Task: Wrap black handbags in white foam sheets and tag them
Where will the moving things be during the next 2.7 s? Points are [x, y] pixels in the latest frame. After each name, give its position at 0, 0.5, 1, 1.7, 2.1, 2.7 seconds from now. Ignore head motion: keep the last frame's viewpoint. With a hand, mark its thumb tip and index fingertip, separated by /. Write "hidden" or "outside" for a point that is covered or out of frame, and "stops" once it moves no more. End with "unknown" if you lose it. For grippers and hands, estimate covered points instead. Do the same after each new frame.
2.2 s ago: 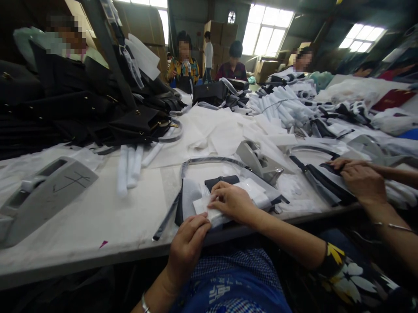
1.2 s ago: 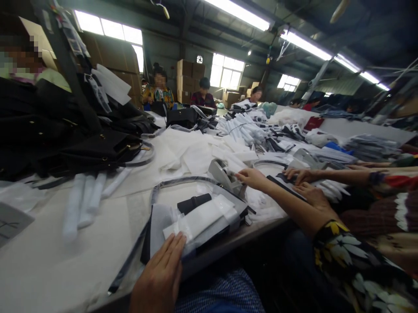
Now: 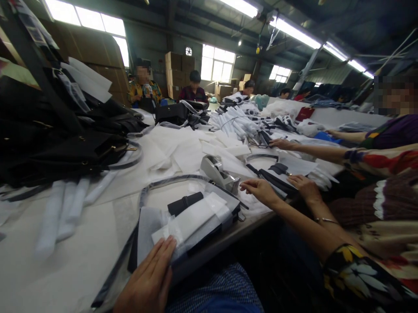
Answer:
piece of clear tape: [239, 186] [237, 191] [171, 233] [174, 234] [174, 232] [172, 231]
right hand: [241, 186]/[240, 189] [244, 193]/[239, 194] [173, 231]/[173, 233] [170, 227]/[171, 222] [164, 226]/[167, 210] [163, 232]/[157, 212]

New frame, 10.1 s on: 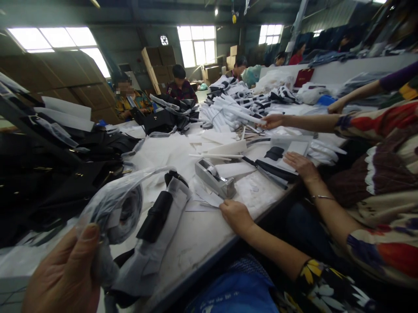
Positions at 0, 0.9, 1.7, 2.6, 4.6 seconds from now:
black handbag wrapped in white foam: [153, 235] [144, 244] [135, 268] [133, 270] hidden
coiled strap in plastic wrap: [118, 213] [118, 220] [113, 238] [128, 233] hidden
narrow cardboard strip: [210, 198] [168, 227] [127, 221] [93, 231] hidden
left hand: [101, 222]/[99, 234] [101, 228]/[122, 214] [112, 237]/[125, 217] [115, 236]/[111, 212] unknown
right hand: [225, 210]/[223, 213] [178, 231]/[178, 237] [111, 221]/[121, 229] [119, 238]/[126, 230] [215, 176]/[216, 176]

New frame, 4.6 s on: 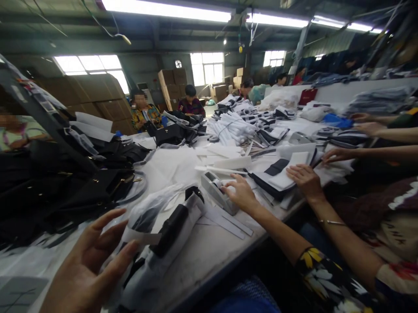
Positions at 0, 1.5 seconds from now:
right hand: [221, 189]/[221, 189] [173, 249]/[174, 258]

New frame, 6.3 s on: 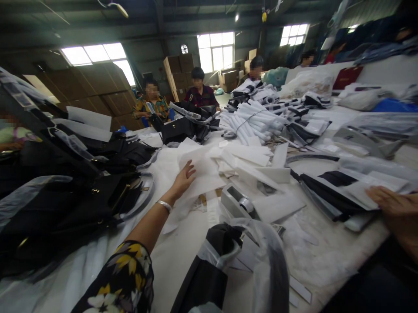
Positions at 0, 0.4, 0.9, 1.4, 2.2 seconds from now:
loose white foam sheets: [189, 178] [186, 183] [188, 179] [193, 174] [186, 188]
left hand: [200, 174]/[199, 169] [213, 199]/[210, 199] [209, 200]/[210, 192] [201, 198]/[200, 188] [189, 186]/[185, 181]
right hand: [371, 208]/[374, 194] [377, 207]/[381, 189] [397, 205]/[381, 199] [404, 205]/[391, 193] [391, 209]/[383, 191]

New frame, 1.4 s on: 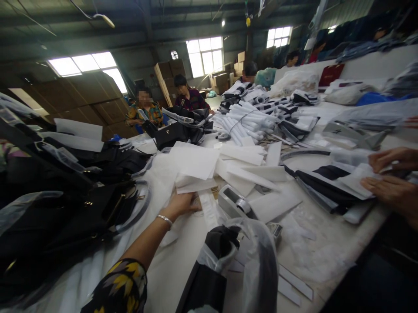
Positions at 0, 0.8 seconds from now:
black handbag wrapped in white foam: [212, 274] [211, 285]
loose white foam sheets: [189, 178] [182, 193]
left hand: [198, 202]/[197, 192] [185, 191]/[180, 186]
right hand: [391, 194]/[377, 183] [381, 198]/[371, 182]

